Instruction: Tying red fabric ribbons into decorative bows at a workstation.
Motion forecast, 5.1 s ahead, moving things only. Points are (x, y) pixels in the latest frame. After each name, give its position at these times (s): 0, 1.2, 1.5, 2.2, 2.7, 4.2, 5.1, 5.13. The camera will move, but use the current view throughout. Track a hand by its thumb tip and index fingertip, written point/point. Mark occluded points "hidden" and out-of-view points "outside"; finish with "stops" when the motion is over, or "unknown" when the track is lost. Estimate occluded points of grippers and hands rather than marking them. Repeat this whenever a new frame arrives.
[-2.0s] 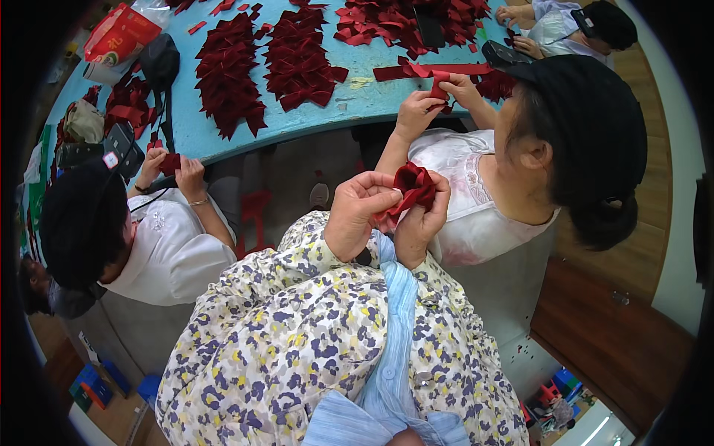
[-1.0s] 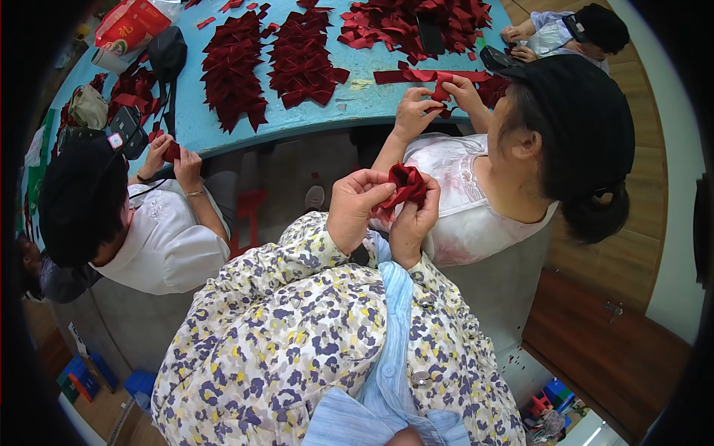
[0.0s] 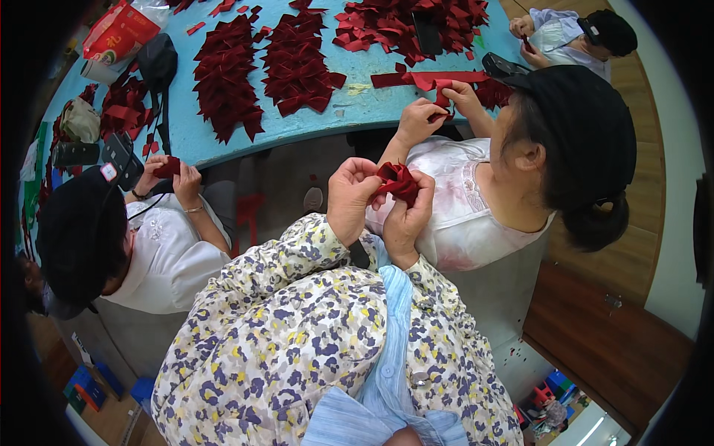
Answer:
dark red ribbon bow: (396, 184) (389, 188) (388, 189) (387, 189) (386, 178) (353, 205) (380, 162) (381, 169)
left hand: (380, 176)/(377, 174) (372, 179)/(373, 174) (373, 179)/(372, 175) (372, 181)/(373, 170) (373, 166)/(371, 159) (332, 185)/(334, 168) (350, 155)/(351, 140) (352, 157)/(352, 144)
right hand: (400, 195)/(409, 176) (395, 200)/(403, 180) (394, 200)/(401, 180) (392, 200)/(400, 180) (389, 189)/(395, 173) (366, 231)/(372, 187) (386, 183)/(392, 152) (387, 187)/(392, 156)

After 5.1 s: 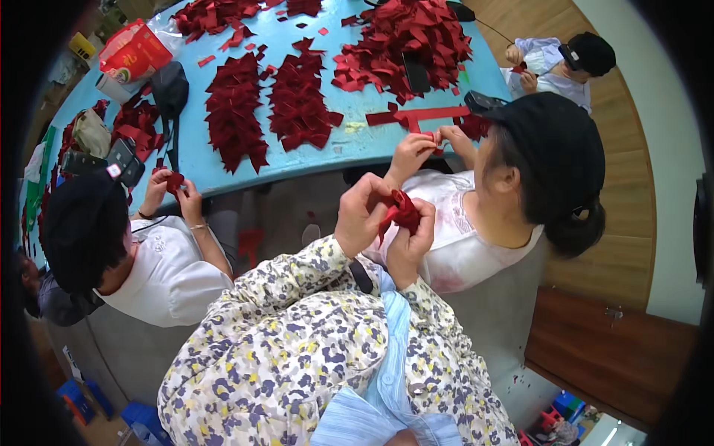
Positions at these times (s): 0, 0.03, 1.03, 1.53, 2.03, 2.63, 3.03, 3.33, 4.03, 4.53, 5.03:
dark red ribbon bow: (402, 211) (401, 216) (403, 224) (405, 222) (403, 226) (411, 230) (418, 233) (417, 233) (422, 235) (437, 227) (455, 231)
left hand: (382, 204)/(385, 194) (382, 206)/(384, 197) (392, 214)/(391, 207) (394, 210)/(391, 206) (397, 219)/(389, 213) (404, 219)/(397, 206) (415, 230)/(410, 218) (422, 230)/(411, 218) (428, 231)/(426, 211) (445, 228)/(439, 211) (449, 233)/(452, 217)
right hand: (404, 226)/(410, 204) (404, 228)/(409, 207) (404, 235)/(408, 220) (407, 232)/(409, 219) (405, 235)/(408, 222) (411, 237)/(416, 223) (420, 242)/(427, 227) (420, 243)/(427, 228) (425, 248)/(433, 229) (438, 240)/(447, 224) (459, 236)/(464, 227)

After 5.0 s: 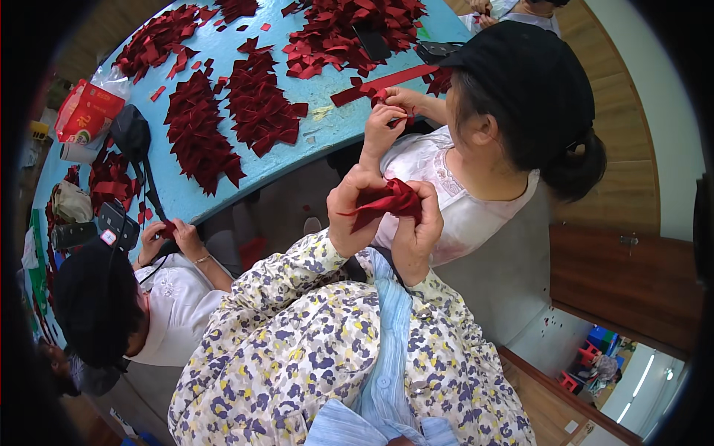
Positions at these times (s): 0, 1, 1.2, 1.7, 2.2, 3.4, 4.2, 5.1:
dark red ribbon bow: (393, 200) (401, 205) (402, 207) (406, 213) (397, 211) (392, 222) (387, 241) (372, 240)
left hand: (388, 203)/(379, 183) (391, 210)/(381, 213) (396, 213)/(384, 214) (396, 223)/(389, 228) (390, 218)/(377, 217) (391, 233)/(377, 194) (384, 253)/(381, 237) (368, 241)/(360, 220)
right hand: (402, 204)/(405, 191) (404, 211)/(426, 192) (404, 214)/(421, 195) (406, 220)/(422, 203) (409, 216)/(420, 190) (407, 225)/(404, 194) (402, 233)/(405, 208) (390, 236)/(396, 217)

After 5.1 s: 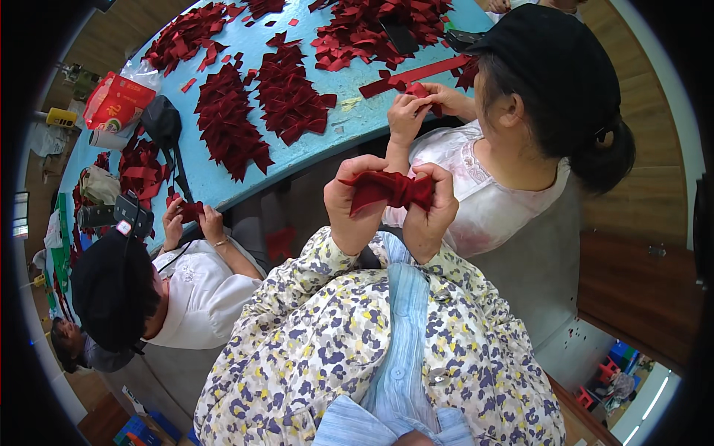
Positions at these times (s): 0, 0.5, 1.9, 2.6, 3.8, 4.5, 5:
dark red ribbon bow: (394, 190) (376, 195) (236, 228) (241, 232) (277, 192) (273, 198) (265, 198)
left hand: (390, 190)/(382, 164) (371, 165)/(353, 151) (223, 232)/(215, 222) (230, 239)/(226, 234) (266, 185)/(256, 204) (257, 190)/(247, 203) (252, 192)/(242, 203)
right hand: (412, 191)/(418, 168) (395, 201)/(396, 178) (250, 222)/(243, 213) (255, 227)/(248, 218) (290, 189)/(284, 174) (287, 191)/(286, 174) (273, 186)/(282, 180)

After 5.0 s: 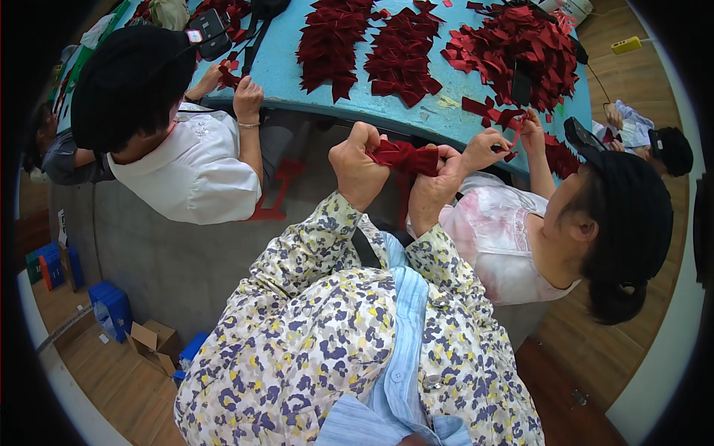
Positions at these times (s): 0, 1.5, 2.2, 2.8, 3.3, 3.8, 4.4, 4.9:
dark red ribbon bow: (405, 157) (412, 154) (410, 152) (378, 143) (379, 159) (384, 163) (402, 157) (448, 174)
left hand: (389, 140)/(375, 146) (399, 137)/(381, 134) (392, 129)/(378, 132) (356, 106)/(330, 115) (332, 128)/(333, 135) (367, 123)/(346, 121) (382, 139)/(363, 126) (449, 144)/(430, 131)
right hand: (420, 150)/(434, 150) (428, 155)/(440, 139) (427, 148)/(447, 137) (406, 138)/(426, 125) (407, 156)/(430, 137) (422, 149)/(427, 139) (425, 145)/(446, 144) (462, 159)/(473, 145)

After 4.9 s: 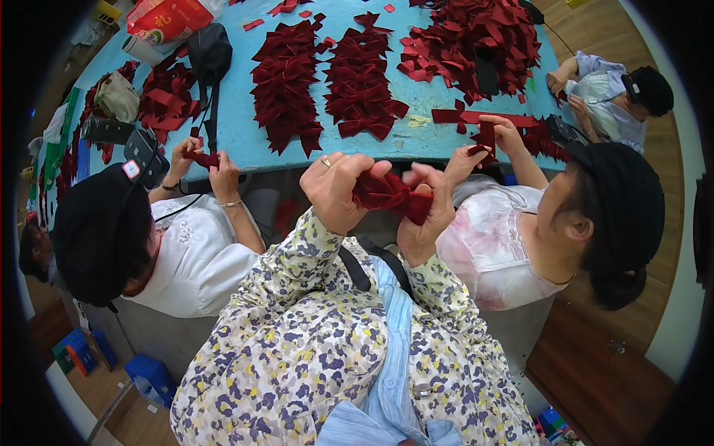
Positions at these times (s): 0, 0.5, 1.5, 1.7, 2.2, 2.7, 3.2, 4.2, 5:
dark red ribbon bow: (394, 195) (410, 197) (386, 212) (372, 196) (347, 185) (297, 220) (281, 232) (285, 240) (319, 164)
left hand: (392, 171)/(370, 163) (397, 162)/(396, 142) (370, 173)/(345, 170) (355, 154)/(319, 147) (331, 153)/(325, 160) (284, 196)/(277, 210) (263, 214)/(265, 215) (279, 222)/(282, 223) (305, 151)/(307, 155)
right hand: (409, 181)/(417, 168) (415, 196)/(428, 166) (413, 199)/(420, 182) (399, 188)/(405, 171) (376, 180)/(378, 170) (315, 218)/(311, 211) (301, 228)/(294, 227) (299, 243)/(293, 238) (336, 159)/(337, 155)

